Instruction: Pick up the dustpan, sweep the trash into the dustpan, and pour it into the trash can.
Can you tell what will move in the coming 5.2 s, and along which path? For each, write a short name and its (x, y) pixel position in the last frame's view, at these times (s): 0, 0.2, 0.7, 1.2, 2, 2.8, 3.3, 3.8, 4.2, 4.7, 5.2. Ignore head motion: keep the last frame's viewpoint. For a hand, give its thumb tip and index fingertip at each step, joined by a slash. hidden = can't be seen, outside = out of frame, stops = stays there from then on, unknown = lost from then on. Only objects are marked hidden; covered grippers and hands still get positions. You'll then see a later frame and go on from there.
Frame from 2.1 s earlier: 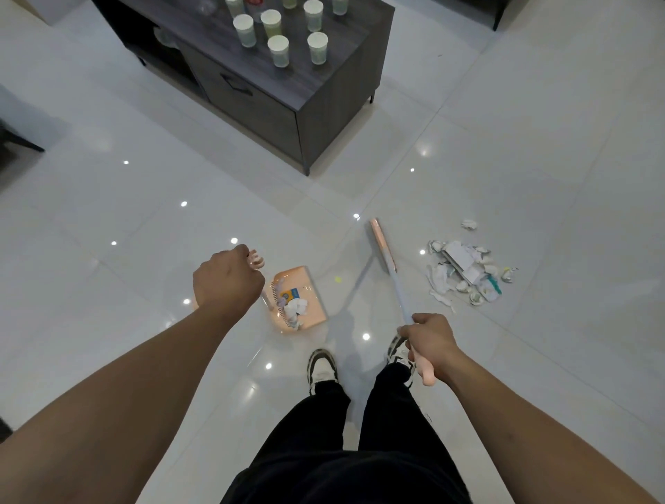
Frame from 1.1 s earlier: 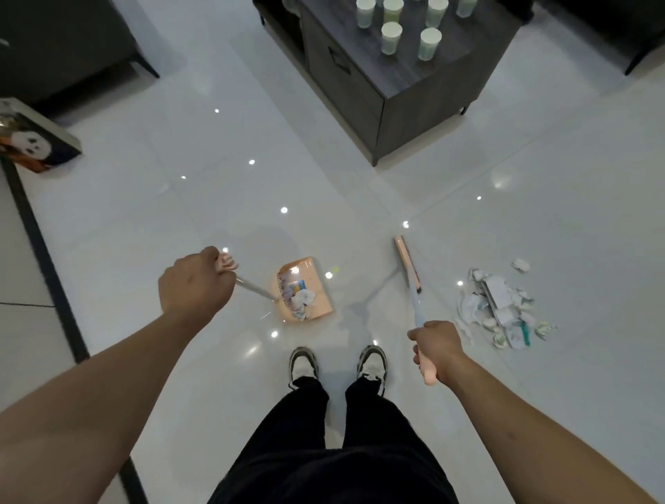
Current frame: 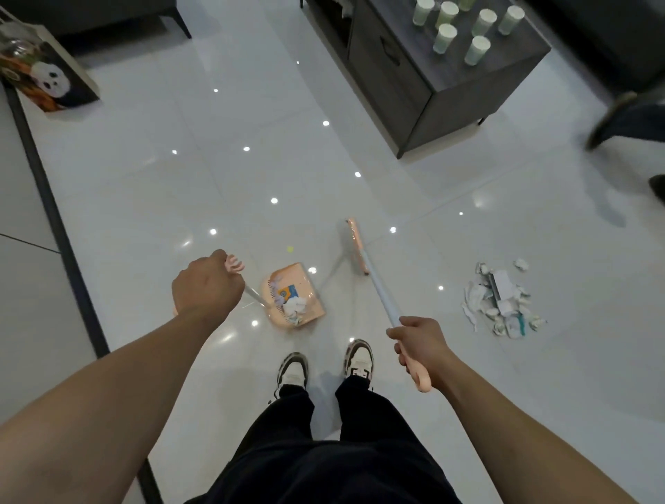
peach long-handled dustpan: (291, 296) (284, 298) (253, 298) (247, 305) (236, 316) (231, 295) (359, 254) (496, 232) (592, 205) (610, 166) (613, 140)
peach broom with pale blue handle: (378, 286) (389, 274) (337, 294) (335, 275) (318, 280) (342, 280) (438, 280) (561, 258) (663, 286) (633, 289) (611, 200)
pile of crumpled paper scraps: (500, 302) (500, 302) (500, 302) (500, 302) (500, 302) (500, 302) (500, 302) (500, 302) (500, 302) (500, 302) (529, 249)
small white cardboard box: (501, 286) (501, 286) (501, 286) (501, 286) (501, 286) (501, 286) (501, 286) (501, 286) (501, 286) (501, 286) (525, 229)
left hand: (225, 274)/(223, 275) (201, 286)/(197, 289) (184, 293)/(174, 294) (167, 310)/(160, 313) (162, 322)/(153, 322) (161, 286)/(153, 289) (309, 210)/(304, 209) (458, 184)/(453, 185) (578, 140)/(566, 145) (618, 115)/(609, 112) (628, 110)/(631, 110)
right hand: (392, 336)/(395, 327) (405, 318)/(408, 310) (393, 327)/(382, 314) (376, 315)/(372, 306) (361, 315)/(352, 296) (360, 310)/(362, 314) (435, 319)/(440, 315) (549, 295)/(566, 293) (637, 307)/(640, 310) (600, 289)/(599, 292) (587, 209)/(589, 209)

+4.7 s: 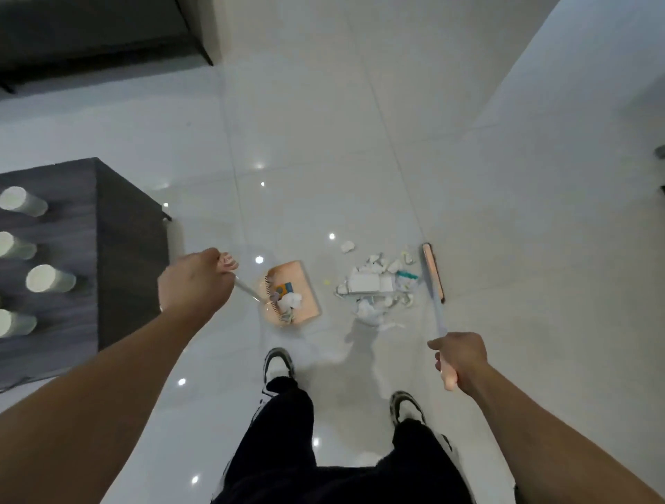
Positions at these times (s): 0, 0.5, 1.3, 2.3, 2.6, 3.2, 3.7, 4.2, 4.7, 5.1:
peach long-handled dustpan: (290, 294) (255, 263) (270, 295) (237, 342) (229, 364) (327, 483) outside outside outside outside
peach broom with pale blue handle: (439, 309) (330, 287) (367, 290) (262, 360) (263, 385) outside outside outside outside outside
pile of crumpled paper scraps: (378, 290) (342, 282) (281, 292) (225, 346) (237, 352) (326, 403) outside outside outside outside
small white cardboard box: (364, 284) (319, 281) (276, 283) (206, 316) (239, 286) (239, 286) (239, 286) hidden hidden hidden
left hand: (222, 265)/(213, 276) (219, 224)/(221, 221) (188, 259)/(182, 264) (166, 313)/(161, 315) (153, 329)/(142, 331) (223, 438)/(207, 435) outside outside outside outside
right hand: (431, 351)/(433, 351) (336, 340)/(337, 334) (376, 334)/(374, 327) (285, 402)/(289, 400) (288, 431)/(293, 422) outside outside outside outside outside

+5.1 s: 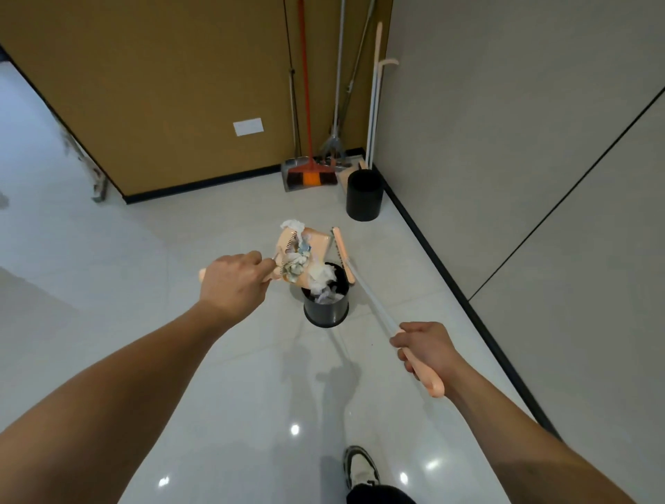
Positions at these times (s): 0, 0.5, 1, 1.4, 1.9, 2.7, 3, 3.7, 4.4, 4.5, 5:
peach long-handled dustpan: (301, 256) (307, 260) (309, 260) (312, 263) (299, 262) (225, 306) (180, 360) outside outside outside outside
peach broom with pale blue handle: (374, 301) (379, 302) (384, 304) (388, 306) (379, 296) (359, 380) (312, 382) (108, 445) outside outside outside
pile of crumpled paper scraps: (309, 270) (305, 266) (324, 294) (324, 294) (324, 294) (324, 294) (324, 294) (324, 294) hidden hidden hidden
left hand: (261, 277)/(258, 278) (258, 283)/(265, 283) (255, 290)/(266, 293) (257, 291)/(266, 294) (243, 292)/(254, 291) (173, 325)/(186, 320) (121, 377)/(129, 374) outside outside outside outside
right hand: (391, 342)/(397, 327) (397, 347)/(402, 330) (402, 349)/(408, 332) (404, 352)/(410, 334) (404, 354)/(403, 338) (384, 453)/(388, 410) (337, 449)/(343, 419) (152, 454)/(161, 434) outside outside outside

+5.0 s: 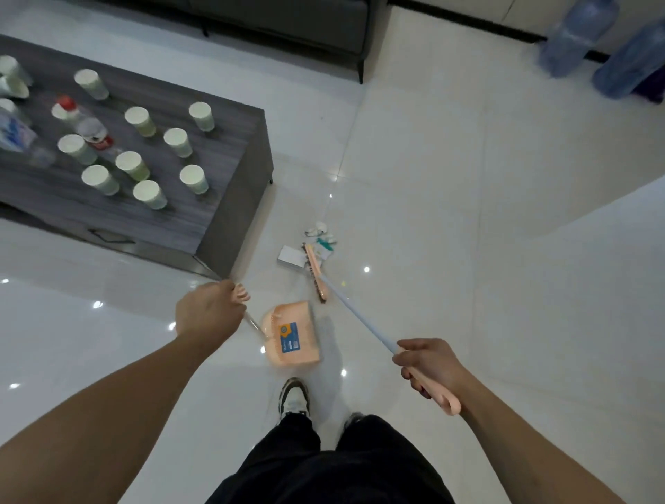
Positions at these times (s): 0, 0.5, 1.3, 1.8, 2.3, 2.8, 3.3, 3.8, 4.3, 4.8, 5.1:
peach long-handled dustpan: (290, 335) (280, 312) (282, 312) (300, 331) (299, 330) (302, 338) (292, 353) (293, 354) (286, 374) stops
peach broom with pale blue handle: (361, 317) (373, 214) (359, 262) (389, 298) (367, 293) (368, 288) (364, 279) (358, 292) (380, 294) (370, 326) (369, 311)
small white cardboard box: (292, 258) (292, 258) (268, 311) (307, 315) (295, 329) (298, 338) (289, 354) (289, 356) (281, 375) stops
clear and teal plastic packet: (324, 246) (324, 246) (289, 312) (316, 338) (317, 347) (321, 350) (315, 365) (315, 364) (310, 384) stops
left hand: (232, 304)/(229, 303) (232, 297)/(225, 308) (231, 298)/(227, 306) (263, 331)/(258, 328) (260, 335)/(255, 332) (279, 344)/(275, 344) (261, 371)/(260, 376) (262, 388)/(260, 389) (252, 405)/(250, 399) (255, 404)/(251, 395) (255, 413)/(253, 407)
right hand: (397, 363)/(398, 349) (389, 238)/(392, 229) (413, 274)/(394, 261) (421, 338)/(424, 324) (422, 321)/(409, 305) (423, 297)/(412, 296) (405, 304)/(400, 300) (407, 312)/(395, 303) (431, 311)/(426, 314) (436, 320)/(424, 321) (428, 318)/(426, 322)

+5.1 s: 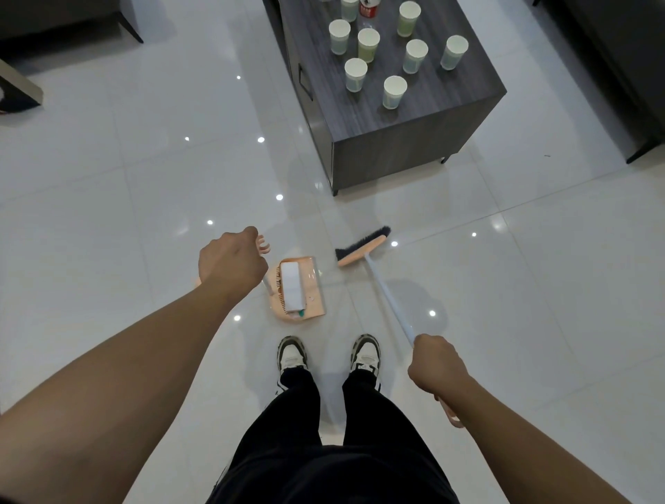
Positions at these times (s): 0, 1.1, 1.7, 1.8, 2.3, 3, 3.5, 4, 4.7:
peach long-handled dustpan: (294, 289) (254, 281) stops
peach broom with pale blue handle: (391, 301) (329, 270) (284, 218) (285, 208) (292, 199) (293, 203) (305, 224) (314, 240) (309, 230)
small white cardboard box: (292, 286) (251, 281) stops
clear and teal plastic packet: (300, 313) (268, 302) (267, 299) (267, 299) (267, 299) (267, 299) (267, 299) (267, 299) hidden
tiny yellow scrap: (318, 270) (318, 270) (318, 270) (318, 270) (318, 270) (318, 270) (318, 270) (301, 277) (275, 287)
left hand: (247, 256)/(250, 251) (125, 254)/(121, 250) (129, 267)/(129, 258) (152, 255)/(149, 246) (136, 266)/(127, 260) (217, 250)/(214, 249) (301, 269)/(298, 268) (314, 269)/(314, 268) (275, 279)/(268, 279)
right hand: (427, 364)/(421, 362) (357, 321)/(353, 319) (318, 256)/(315, 256) (320, 244)/(317, 244) (330, 229)/(328, 228) (331, 236)/(331, 235) (329, 255)/(333, 256) (326, 263)/(330, 265) (327, 257)/(331, 259)

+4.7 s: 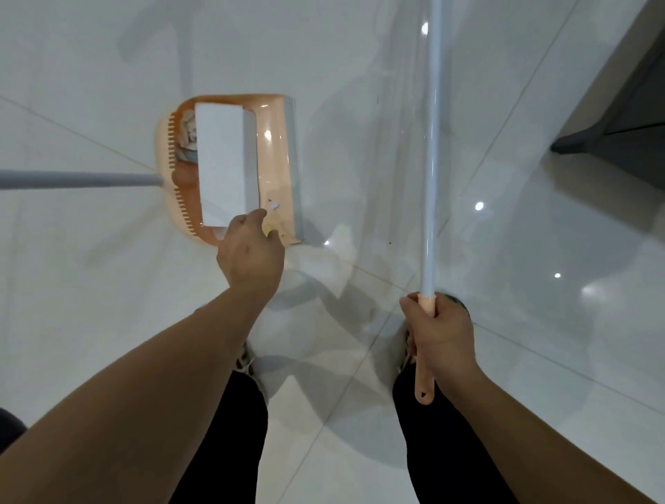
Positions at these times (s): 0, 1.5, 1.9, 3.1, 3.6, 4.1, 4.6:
small white cardboard box: (226, 164) hidden hidden outside outside outside outside

